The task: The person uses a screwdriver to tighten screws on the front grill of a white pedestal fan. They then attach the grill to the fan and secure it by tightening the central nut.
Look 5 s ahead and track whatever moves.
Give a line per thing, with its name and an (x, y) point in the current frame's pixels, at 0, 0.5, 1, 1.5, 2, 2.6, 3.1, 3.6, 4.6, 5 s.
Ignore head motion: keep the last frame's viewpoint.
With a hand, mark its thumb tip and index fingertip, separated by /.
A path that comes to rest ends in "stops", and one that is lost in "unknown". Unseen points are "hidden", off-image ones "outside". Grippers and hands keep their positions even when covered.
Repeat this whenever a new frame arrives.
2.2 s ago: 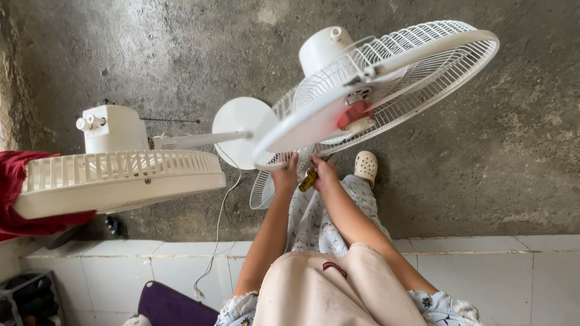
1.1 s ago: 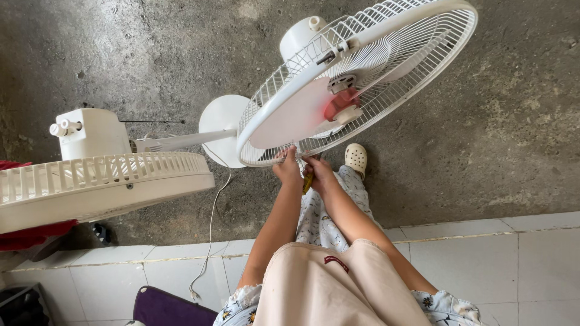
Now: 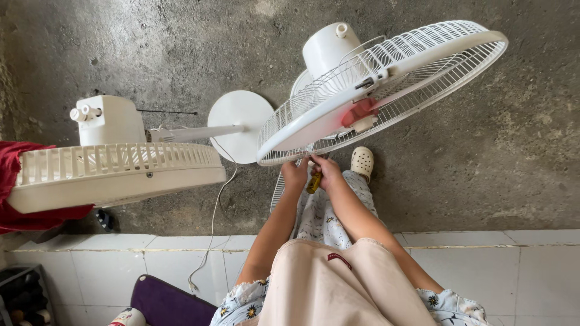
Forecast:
white wire front fan grill: (288, 179) (278, 172) (279, 171) (274, 172) (280, 176) (282, 183) (275, 223) (335, 235) (296, 206) (296, 206)
yellow-handled screwdriver: (315, 179) (352, 196) (335, 153) (329, 148) (392, 171) (426, 158) (359, 194) (418, 193) (493, 95) (487, 97)
white pedestal fan with red hub: (359, 107) (333, 108) (319, 117) (308, 121) (333, 129) (323, 153) (323, 153) (323, 153) (320, 112) (321, 110)
left hand: (307, 157)/(303, 153) (310, 150)/(305, 148) (316, 151)/(313, 149) (314, 148)/(310, 148) (314, 145)/(311, 147) (304, 165)/(296, 158) (313, 202)/(315, 198) (338, 203)/(340, 199) (445, 96)/(441, 79) (443, 100)/(441, 79)
right hand: (313, 152)/(314, 153) (337, 175)/(340, 171) (329, 151)/(328, 149) (327, 149)/(327, 144) (383, 154)/(384, 164) (419, 147)/(412, 160) (356, 205)/(344, 186) (402, 198)/(405, 191) (465, 93)/(466, 83) (458, 96)/(461, 83)

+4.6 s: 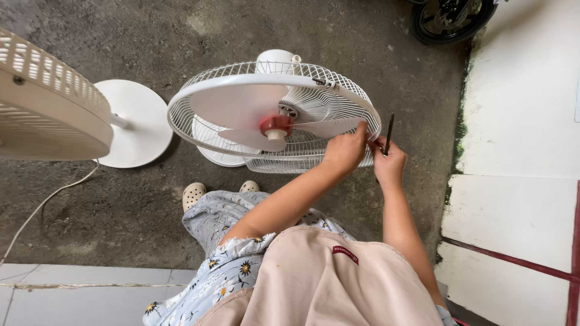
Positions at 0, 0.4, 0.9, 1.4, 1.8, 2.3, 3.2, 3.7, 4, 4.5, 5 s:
white wire front fan grill: (299, 160) (299, 160) (299, 160) (299, 160) (299, 160) (295, 217) (302, 193) (285, 196) (282, 189) (278, 168) (275, 158)
yellow-handled screwdriver: (387, 147) (384, 147) (381, 130) (389, 130) (399, 154) (367, 227) (409, 246) (396, 237) (399, 217) (395, 165) (394, 149)
left hand: (363, 139)/(362, 128) (361, 141)/(363, 127) (340, 167)/(336, 156) (311, 169)/(306, 161) (304, 176)/(297, 172) (295, 214)/(294, 208) (202, 154)/(196, 143) (227, 149)/(226, 148) (224, 148)/(224, 148) (206, 147)/(212, 144) (200, 142)/(209, 139)
right hand: (373, 141)/(374, 136) (369, 142)/(372, 134) (373, 117)/(382, 108) (384, 116)/(388, 117) (380, 138)/(386, 131) (343, 236)/(349, 224) (374, 248)/(380, 235) (363, 237)/(368, 229) (366, 223)/(369, 212) (371, 171)/(370, 169) (372, 156)/(369, 156)

